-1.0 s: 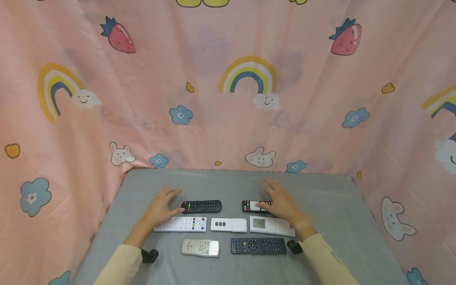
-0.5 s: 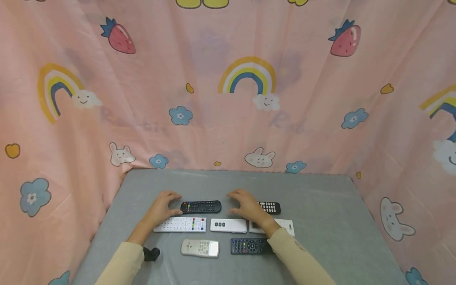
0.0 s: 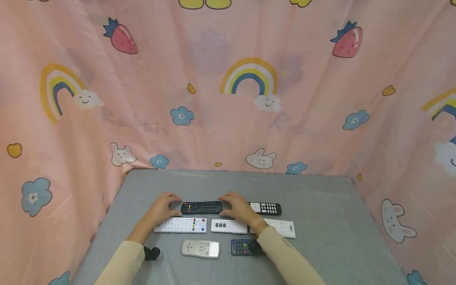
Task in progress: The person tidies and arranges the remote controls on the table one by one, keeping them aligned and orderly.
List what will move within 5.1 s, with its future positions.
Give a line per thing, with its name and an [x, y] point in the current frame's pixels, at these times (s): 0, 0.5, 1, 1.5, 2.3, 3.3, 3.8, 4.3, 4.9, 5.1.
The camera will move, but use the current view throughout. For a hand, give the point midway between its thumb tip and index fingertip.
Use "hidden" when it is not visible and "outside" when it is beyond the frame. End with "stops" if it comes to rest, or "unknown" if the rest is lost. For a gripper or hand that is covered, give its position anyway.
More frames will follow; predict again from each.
black remote with dark buttons: [202, 207] [201, 207] [202, 207] [202, 207] [201, 197] [202, 191] stops
left hand: [189, 207] [190, 208] [190, 207] [191, 206] [191, 191] [198, 177] [200, 174] [202, 173] stops
right hand: [226, 205] [224, 205] [224, 205] [224, 205] [222, 202] [215, 200] stops

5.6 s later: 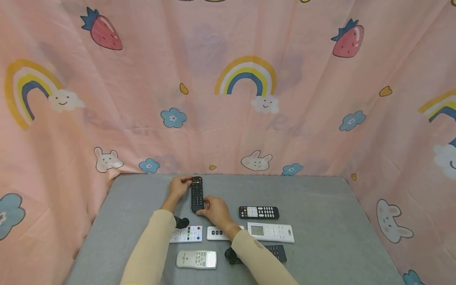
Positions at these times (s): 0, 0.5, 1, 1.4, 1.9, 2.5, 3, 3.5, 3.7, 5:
long white remote with colored buttons: [178, 234] [178, 234] [178, 234] [178, 234] [178, 234] [175, 235] [175, 235] [180, 227] [185, 225] [209, 210]
left hand: [198, 178] [198, 179] [197, 172] [190, 192] [168, 219] [160, 234] [159, 234] [163, 230] [169, 231] [196, 226]
right hand: [207, 205] [207, 205] [213, 199] [211, 214] [207, 227] [206, 231] [206, 232] [211, 221] [217, 215] [232, 190]

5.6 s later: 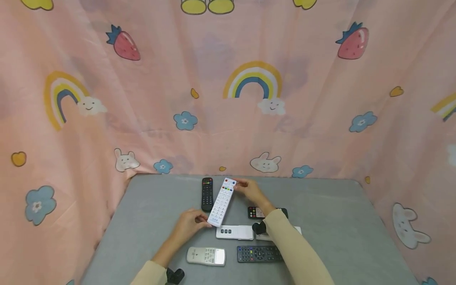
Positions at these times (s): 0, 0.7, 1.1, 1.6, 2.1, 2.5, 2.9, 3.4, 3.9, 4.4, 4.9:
long white remote with colored buttons: [222, 202] [224, 194] [224, 193] [223, 193] [223, 192] [223, 191] [223, 190] [226, 199] stops
left hand: [216, 222] [223, 217] [224, 216] [224, 217] [225, 217] [225, 217] [225, 217] [221, 218] [218, 224] [223, 226] [246, 215]
right hand: [240, 182] [238, 176] [237, 175] [236, 176] [235, 178] [235, 179] [235, 179] [239, 178] [244, 188] [263, 209] [288, 206]

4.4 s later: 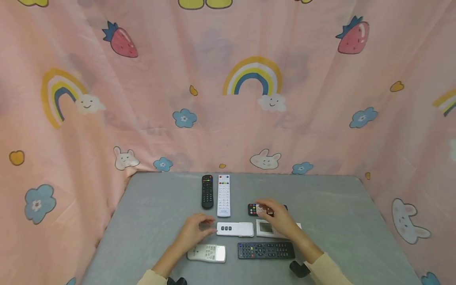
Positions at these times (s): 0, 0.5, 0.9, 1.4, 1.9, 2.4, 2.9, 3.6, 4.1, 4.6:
black remote with white buttons: [262, 210] [262, 210] [262, 210] [269, 211] [269, 211] [267, 201] [261, 199] [252, 197] [246, 197] [244, 196]
left hand: [223, 224] [246, 212] [255, 208] [257, 210] [258, 208] [254, 195] [249, 191] [243, 184] [242, 181] [242, 179]
right hand: [263, 207] [288, 203] [292, 205] [290, 209] [290, 209] [287, 204] [280, 205] [268, 206] [258, 206] [254, 205]

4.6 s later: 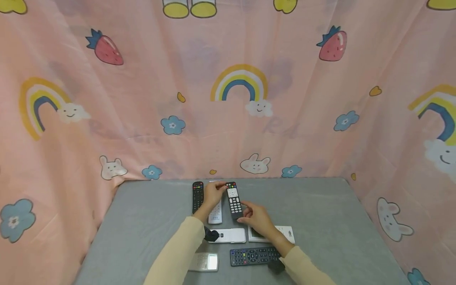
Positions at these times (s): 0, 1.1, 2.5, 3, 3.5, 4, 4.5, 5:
left hand: [233, 183] [231, 185] [231, 187] [231, 186] [231, 184] [222, 205] [216, 229] [216, 235]
right hand: [245, 210] [241, 211] [241, 212] [240, 211] [245, 209] [249, 222] [248, 231] [248, 234]

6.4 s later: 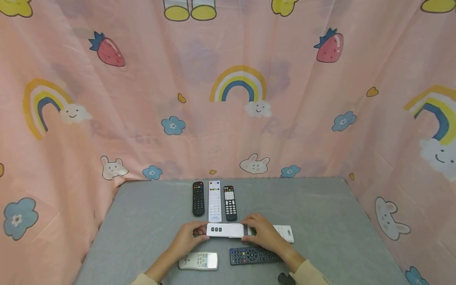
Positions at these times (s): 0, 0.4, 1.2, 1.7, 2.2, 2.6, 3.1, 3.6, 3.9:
small white remote with three buttons: [225, 230] [225, 225] [230, 217] [234, 213] [239, 209] [243, 206] [245, 201] stops
left hand: [216, 229] [216, 223] [221, 207] [229, 201] [235, 195] [239, 192] [243, 187] stops
right hand: [247, 230] [248, 225] [249, 221] [250, 220] [252, 216] [255, 214] [256, 210] stops

